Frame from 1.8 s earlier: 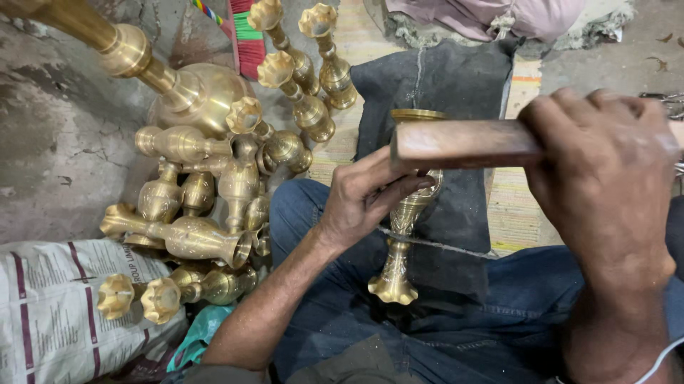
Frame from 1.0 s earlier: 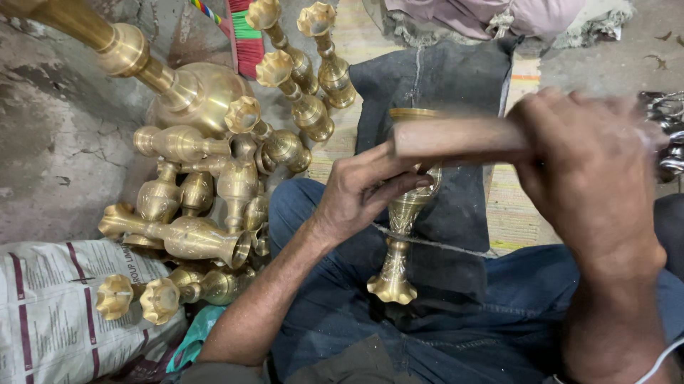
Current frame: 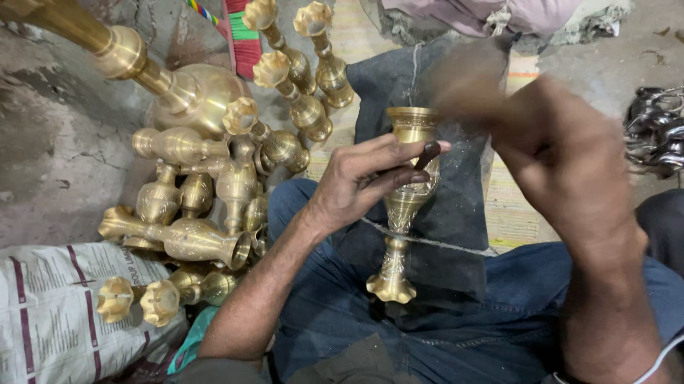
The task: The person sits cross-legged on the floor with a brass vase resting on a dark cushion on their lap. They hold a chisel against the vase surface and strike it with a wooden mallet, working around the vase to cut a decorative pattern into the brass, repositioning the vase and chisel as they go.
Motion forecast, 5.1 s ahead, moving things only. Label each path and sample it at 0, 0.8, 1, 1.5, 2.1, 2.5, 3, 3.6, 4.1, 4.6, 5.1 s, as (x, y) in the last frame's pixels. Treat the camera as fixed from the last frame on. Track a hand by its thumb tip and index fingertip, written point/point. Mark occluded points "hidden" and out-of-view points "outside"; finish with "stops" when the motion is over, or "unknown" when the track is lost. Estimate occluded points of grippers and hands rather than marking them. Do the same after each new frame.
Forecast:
small dark metal chisel: (424, 159) (420, 132) (434, 141) (453, 153) (451, 159) (454, 154) (453, 162) (454, 158) (451, 164) stops
wooden block mallet: (508, 105) (446, 131) (460, 119) (509, 127) (524, 151) (602, 128) (574, 128) (574, 143) (565, 146) (582, 131) (539, 151)
left hand: (409, 182)/(426, 149) (417, 158)/(422, 120) (428, 167)/(431, 130) (441, 178)/(451, 146) (436, 185)/(453, 152) (440, 179)/(456, 147) (434, 185)/(450, 154) (437, 181)/(455, 151) (430, 188)/(448, 158) (433, 184)/(452, 153) (427, 185)/(447, 155)
right hand: (497, 134)/(515, 112) (428, 178)/(427, 110) (441, 148)/(446, 107) (499, 146)/(517, 112) (518, 145)/(543, 144) (531, 134)/(539, 144) (521, 145)/(542, 146) (533, 142)/(542, 150) (530, 147)/(548, 146) (524, 150)/(542, 150) (522, 144)/(548, 135)

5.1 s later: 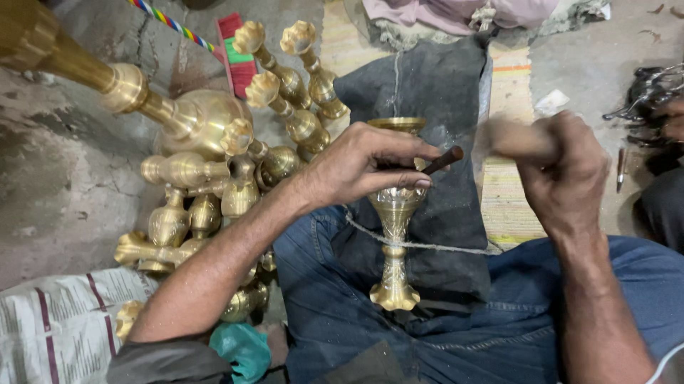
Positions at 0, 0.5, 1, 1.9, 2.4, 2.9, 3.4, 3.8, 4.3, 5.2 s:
small dark metal chisel: (440, 162) (444, 158) (445, 165) (351, 165) (382, 157) (382, 163) (383, 164) (385, 166) (378, 164) (379, 164)
wooden block mallet: (534, 143) (558, 135) (596, 115) (442, 139) (450, 147) (465, 68) (433, 48) (473, 40) (428, 56) (449, 67)
left hand: (423, 188)/(440, 156) (427, 182)/(446, 151) (427, 190)/(446, 158) (361, 169)/(354, 147) (397, 163)/(382, 143) (397, 164)/(382, 160) (399, 164)/(383, 159) (397, 165)/(377, 156) (390, 165)/(377, 152) (390, 166)/(374, 151)
right hand: (517, 138)/(542, 127) (518, 139)/(528, 146) (525, 141)/(534, 145) (427, 200)/(437, 122) (429, 202)/(449, 129) (470, 87)/(459, 36) (440, 67)/(407, 32) (480, 79)/(408, 35) (461, 91)/(393, 44) (468, 91)/(406, 48)

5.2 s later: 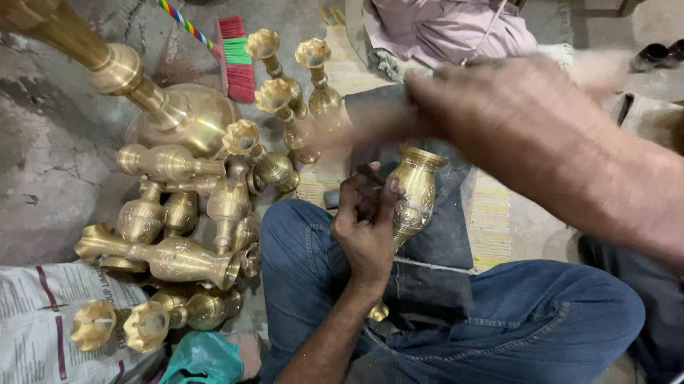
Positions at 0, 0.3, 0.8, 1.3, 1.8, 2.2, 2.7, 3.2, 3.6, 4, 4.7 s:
small dark metal chisel: (381, 181) (381, 183) (383, 182) (383, 182) (384, 184) (387, 185) (389, 186) (391, 184) (392, 184) stops
wooden block mallet: (460, 105) (498, 91) (465, 99) (463, 112) (502, 112) (499, 119) (497, 114) (483, 112) (483, 118) (510, 127) (504, 126)
left hand: (392, 185)/(376, 169) (394, 184)/(378, 177) (397, 188)/(382, 169) (397, 189)/(380, 167) (399, 190)/(380, 164) (402, 189)/(393, 177) (403, 191)/(389, 169) (404, 196)/(389, 168) (406, 196)/(392, 167) stops
right hand: (473, 127)/(425, 82) (475, 123)/(436, 82) (463, 130)/(449, 83) (467, 132)/(451, 95) (472, 131)/(460, 94) (479, 132)/(471, 102) (478, 129)/(474, 102) (483, 139)/(485, 107) (480, 137)/(486, 110) (482, 140)/(487, 100) (485, 145)/(493, 117)

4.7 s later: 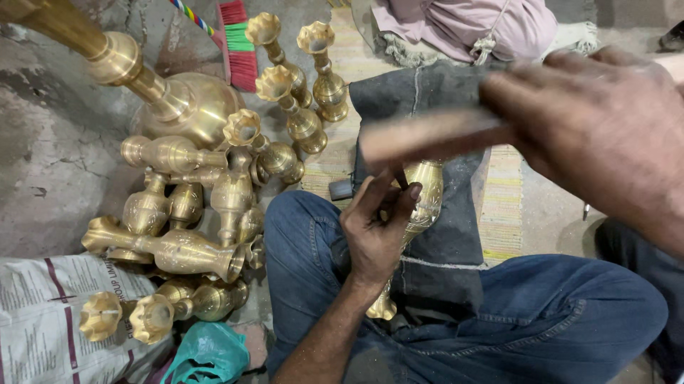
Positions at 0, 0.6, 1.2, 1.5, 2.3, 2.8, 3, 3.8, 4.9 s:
small dark metal chisel: (402, 179) (404, 187) (403, 184) (388, 186) (434, 163) (439, 156) (443, 164) (381, 139) (414, 130)
wooden block mallet: (518, 112) (524, 128) (511, 124) (495, 138) (493, 103) (548, 104) (515, 134) (444, 135) (510, 56)
left hand: (416, 190)/(400, 162) (418, 192)/(405, 174) (418, 200)/(403, 168) (395, 195)/(387, 170) (426, 183)/(437, 153) (427, 180)/(448, 147) (423, 186)/(442, 154) (391, 154)/(390, 132) (427, 146)/(415, 122)
right hand: (497, 133)/(506, 103) (502, 141)/(515, 102) (506, 144)/(507, 101) (473, 149)/(483, 115) (463, 136)/(484, 108) (509, 128)/(529, 108) (498, 142)/(515, 127) (433, 167)/(435, 125) (494, 80)/(491, 34)

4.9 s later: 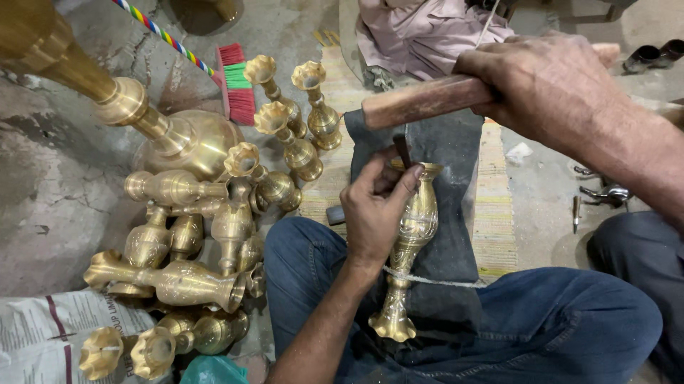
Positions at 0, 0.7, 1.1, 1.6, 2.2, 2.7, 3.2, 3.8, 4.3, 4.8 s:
wooden block mallet: (486, 85) (488, 70) (497, 87) (490, 75) (499, 83) (500, 74) (507, 118) (506, 85) (507, 122) (503, 113)
left hand: (417, 169)/(405, 147) (418, 169)/(404, 147) (417, 170)/(403, 143) (418, 170)/(406, 149) (420, 171)/(408, 144) (421, 171)/(407, 148) (423, 172)/(415, 155) (423, 174)/(415, 150) (424, 175)/(417, 152) (424, 178)/(420, 152)
right hand: (475, 107)/(468, 67) (486, 108)/(480, 69) (488, 107)/(494, 72) (491, 117)/(500, 83) (496, 114)/(508, 91) (494, 121)/(502, 93) (504, 124)/(514, 113) (491, 128)/(497, 92) (502, 130)/(511, 109) (504, 125)/(519, 109)

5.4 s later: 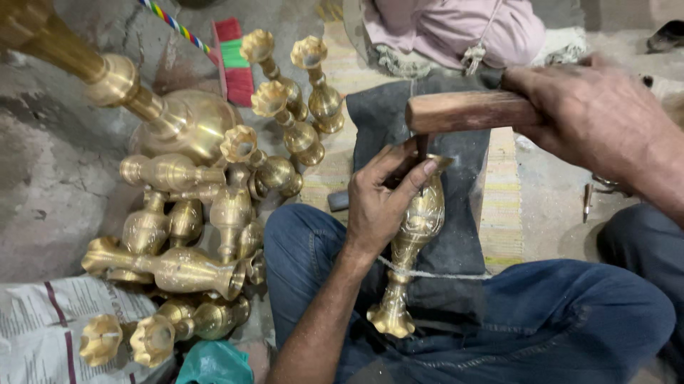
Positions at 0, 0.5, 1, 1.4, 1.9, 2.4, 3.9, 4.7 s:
wooden block mallet: (518, 109) (519, 86) (515, 72) (510, 81) (507, 114) (486, 104) (494, 109) (497, 100)
left hand: (431, 165)/(428, 140) (430, 170)/(430, 142) (432, 171)/(432, 139) (430, 171)/(430, 140) (431, 170)/(430, 144) (426, 184)/(431, 151) (420, 188)/(422, 155) (421, 191)/(425, 158)
right hand: (509, 118)/(515, 75) (513, 116)/(527, 86) (509, 121)/(523, 88) (504, 120)/(517, 82) (502, 127)/(501, 79) (478, 121)/(484, 87) (484, 132)/(494, 92) (490, 138)/(491, 101)

